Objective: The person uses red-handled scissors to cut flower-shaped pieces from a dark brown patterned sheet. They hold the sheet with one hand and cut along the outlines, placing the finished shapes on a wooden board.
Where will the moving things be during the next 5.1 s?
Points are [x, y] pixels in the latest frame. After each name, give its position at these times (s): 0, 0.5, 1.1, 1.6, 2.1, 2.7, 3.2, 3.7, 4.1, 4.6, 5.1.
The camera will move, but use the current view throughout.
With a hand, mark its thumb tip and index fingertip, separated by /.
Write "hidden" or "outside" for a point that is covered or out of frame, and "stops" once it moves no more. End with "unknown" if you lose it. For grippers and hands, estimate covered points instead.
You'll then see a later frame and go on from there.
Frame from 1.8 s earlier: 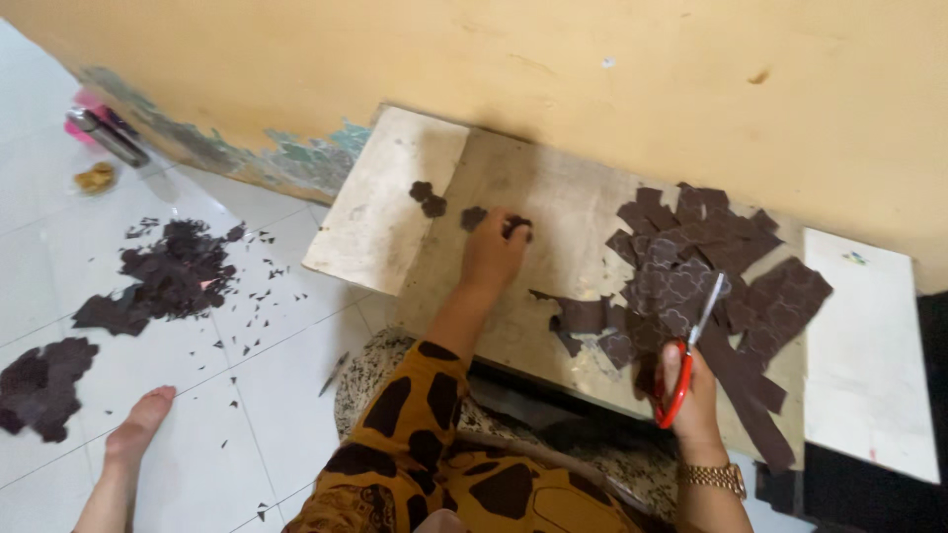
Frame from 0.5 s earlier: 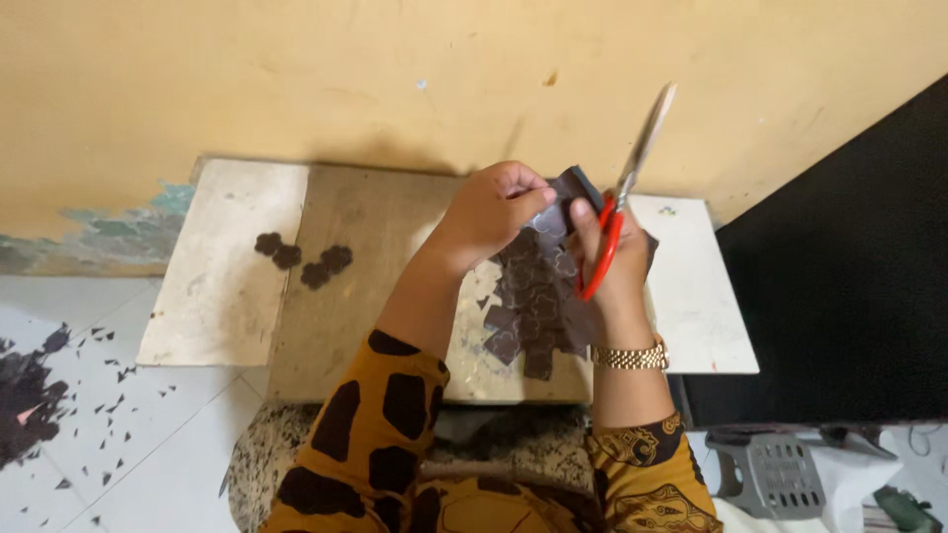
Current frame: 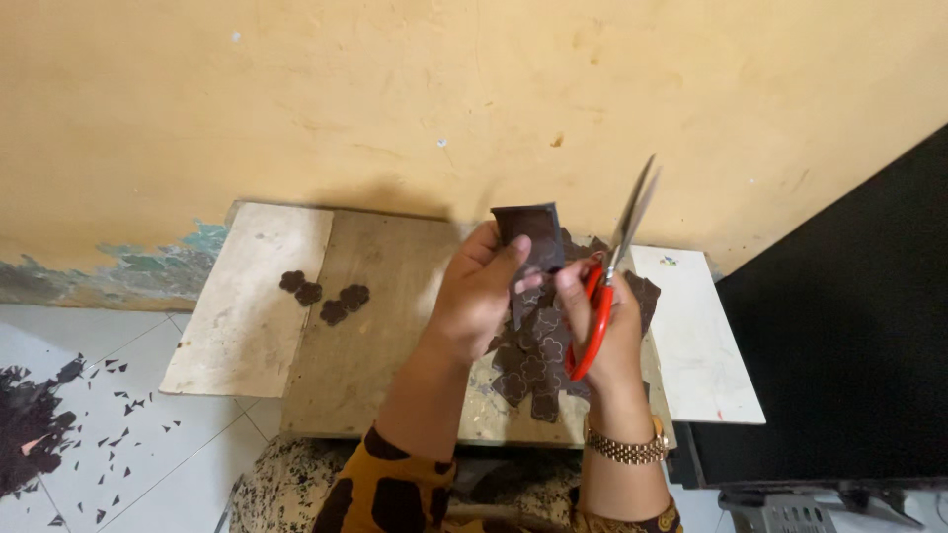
red-handled scissors: [609, 275] [570, 319] [589, 320] [585, 323] [581, 321] [579, 328] [578, 331] [570, 339] [569, 340] [580, 339] [588, 343]
dark brown sheet with flower outlines: [530, 240] [486, 210] [550, 245] [553, 250] [551, 250] [542, 251] [542, 253] [530, 254] [530, 254] [546, 262] [557, 275]
left hand: [521, 241]/[532, 235] [487, 216]/[477, 207] [555, 250]/[544, 238] [553, 255]/[541, 245] [553, 257]/[542, 251] [535, 250]/[537, 247] [533, 253]/[534, 248] [509, 236]/[524, 249] [516, 235]/[529, 239] [553, 275]/[544, 240] [562, 289]/[550, 287]
right hand: [565, 272]/[569, 277] [549, 332]/[553, 349] [573, 326]/[552, 326] [572, 332]/[545, 330] [569, 322]/[548, 340] [563, 334]/[547, 346] [561, 343]/[547, 355] [552, 347]/[553, 370] [551, 349]/[549, 368] [571, 352]/[548, 358] [571, 358]/[542, 349]

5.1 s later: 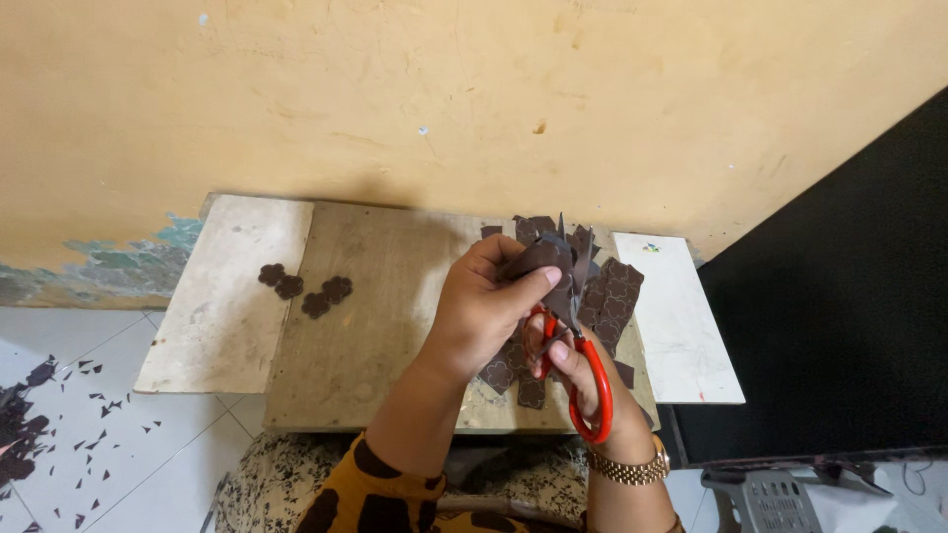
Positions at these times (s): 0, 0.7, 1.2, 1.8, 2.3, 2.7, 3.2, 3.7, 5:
red-handled scissors: [575, 329] [571, 333] [570, 335] [575, 324] [569, 321] [565, 324] [565, 322] [563, 324] [553, 332]
dark brown sheet with flower outlines: [542, 262] [538, 264] [532, 264] [542, 263] [542, 261] [529, 260] [529, 260] [520, 257] [511, 249]
left hand: [548, 276]/[536, 274] [547, 279]/[540, 273] [548, 277]/[554, 279] [553, 271]/[553, 270] [552, 269]/[552, 267] [541, 264]/[550, 265] [543, 258]/[548, 262] [533, 261]/[540, 263] [507, 241]/[523, 254]
right hand: [558, 344]/[529, 337] [539, 353]/[538, 347] [543, 364]/[527, 346] [547, 345]/[535, 337] [551, 341]/[537, 337] [537, 342]/[519, 328] [537, 337]/[524, 337] [539, 344]/[533, 347] [527, 347]/[531, 360]

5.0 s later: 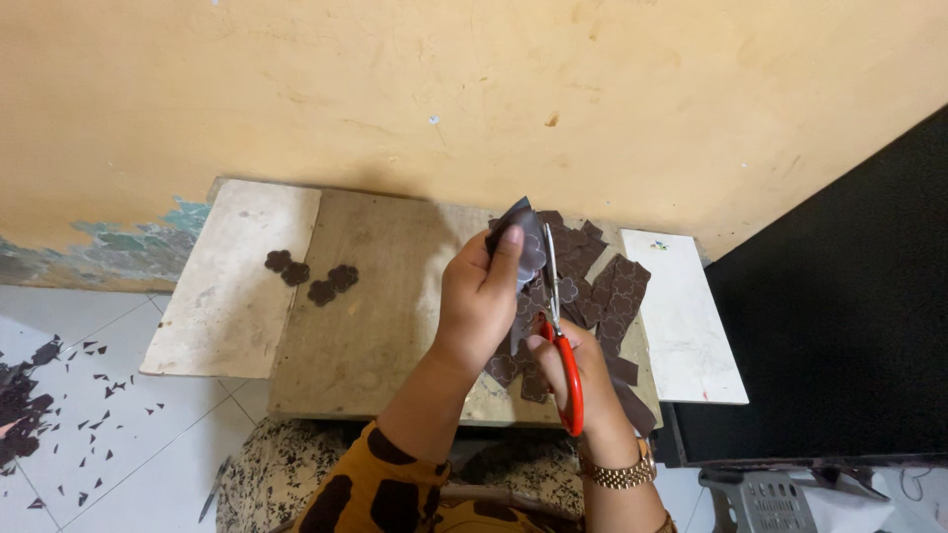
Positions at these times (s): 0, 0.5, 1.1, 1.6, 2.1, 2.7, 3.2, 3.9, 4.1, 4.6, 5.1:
dark brown sheet with flower outlines: [518, 243] [528, 243] [549, 244] [549, 244] [548, 238] [551, 239] [546, 239] [544, 243] [544, 242] [547, 245] [540, 250]
left hand: [515, 234]/[530, 248] [524, 244]/[529, 244] [548, 262]/[532, 226] [552, 261]/[535, 232] [549, 255]/[532, 227] [559, 262]/[536, 228] [551, 265]/[528, 234] [548, 271]/[522, 240] [547, 270]/[521, 240] [548, 270]/[526, 243] [535, 278]/[512, 240]
right hand: [531, 341]/[534, 354] [529, 346]/[526, 343] [540, 348]/[530, 343] [541, 346]/[534, 343] [545, 340]/[541, 344] [542, 346]/[539, 344] [544, 349]/[542, 349] [539, 349]/[537, 350] [539, 352]/[538, 351] [542, 353]/[540, 349] [538, 359]/[543, 357]

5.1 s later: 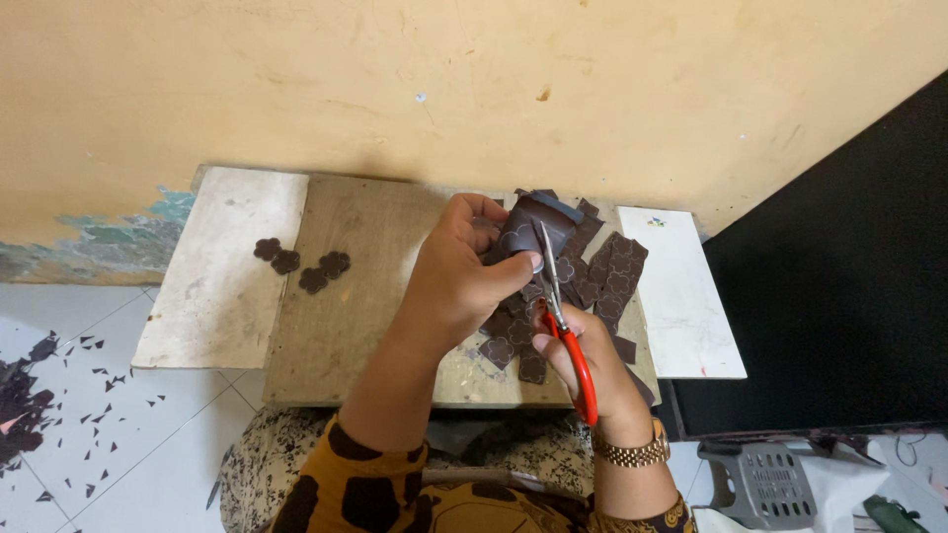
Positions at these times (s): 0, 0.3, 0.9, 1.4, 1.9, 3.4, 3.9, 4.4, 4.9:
left hand: [530, 260]/[506, 221] [527, 262]/[504, 223] [541, 256]/[538, 256] [548, 259]/[557, 246] [550, 253]/[549, 253] [506, 219]/[512, 240] [537, 234]/[542, 242] [544, 235]/[541, 254] [529, 234]/[529, 242]
right hand: [536, 341]/[540, 339] [534, 343]/[538, 339] [536, 343]/[528, 334] [544, 336]/[540, 331] [553, 320]/[543, 329] [529, 335]/[532, 346] [538, 318]/[536, 329] [544, 320]/[543, 335] [535, 319]/[541, 341]

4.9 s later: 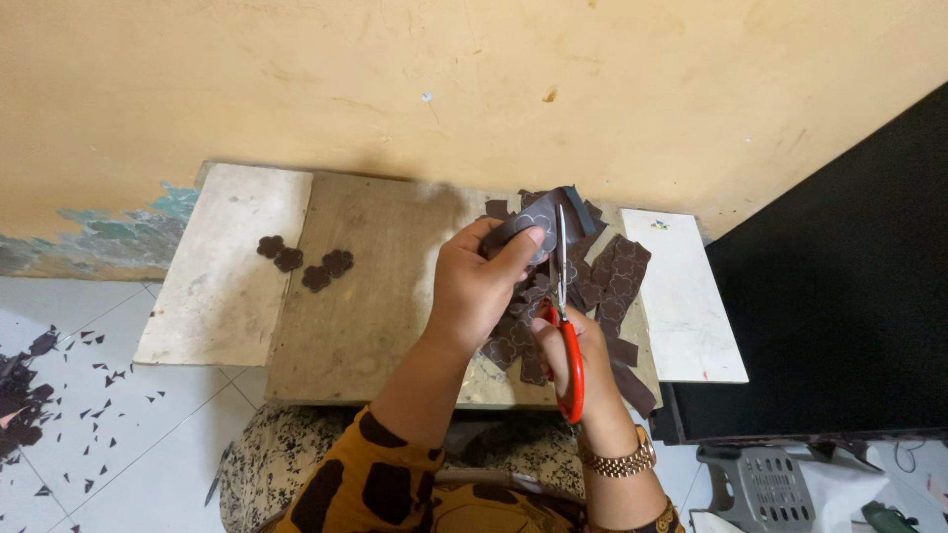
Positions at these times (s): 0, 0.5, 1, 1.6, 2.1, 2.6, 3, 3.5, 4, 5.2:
dark brown sheet with flower outlines: [542, 225] [547, 222] [553, 228] [549, 231] [553, 226] [553, 229] [554, 229] [550, 231] [547, 241] [553, 242]
left hand: [533, 236]/[533, 243] [554, 244]/[556, 245] [552, 252]/[553, 250] [544, 255]/[546, 252] [545, 248]/[547, 254] [545, 248]/[545, 258] [542, 246]/[542, 255] [538, 245]/[540, 249] [546, 251]/[549, 247] [562, 256]/[557, 258]
right hand: [537, 321]/[542, 342] [538, 319]/[532, 333] [543, 326]/[539, 338] [539, 335]/[535, 333] [540, 332]/[537, 332] [541, 331]/[536, 334] [539, 333]/[535, 337] [535, 337]/[537, 343] [541, 341]/[534, 335] [551, 330]/[543, 328]

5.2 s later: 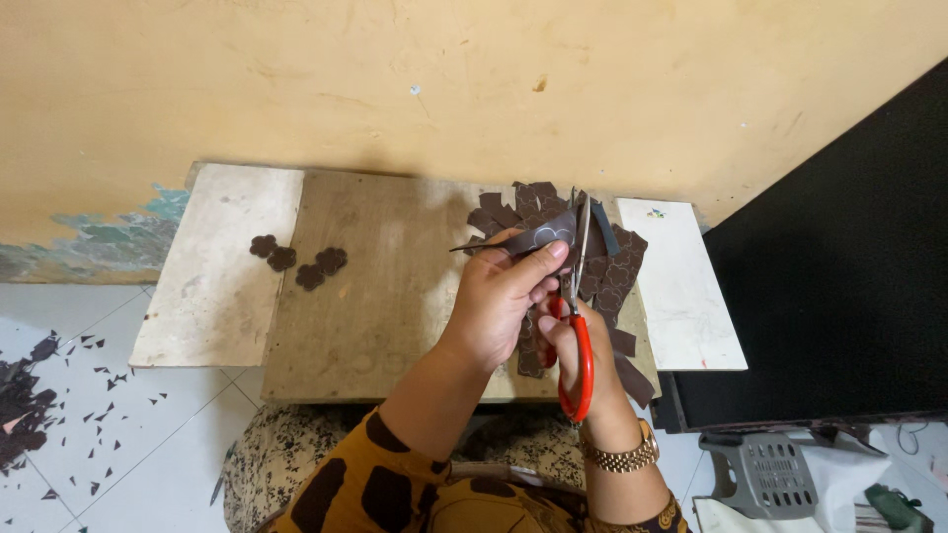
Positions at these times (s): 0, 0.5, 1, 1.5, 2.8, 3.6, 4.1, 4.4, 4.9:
left hand: [557, 248]/[552, 250] [543, 249]/[542, 246] [540, 251]/[541, 250] [536, 247]/[538, 249] [543, 242]/[544, 251] [543, 245]/[543, 252] [540, 238]/[544, 243] [541, 238]/[538, 220] [545, 244]/[527, 222]
right hand: [549, 323]/[541, 321] [541, 323]/[543, 330] [538, 334]/[534, 329] [538, 327]/[535, 335] [543, 334]/[535, 326] [547, 333]/[545, 338] stops

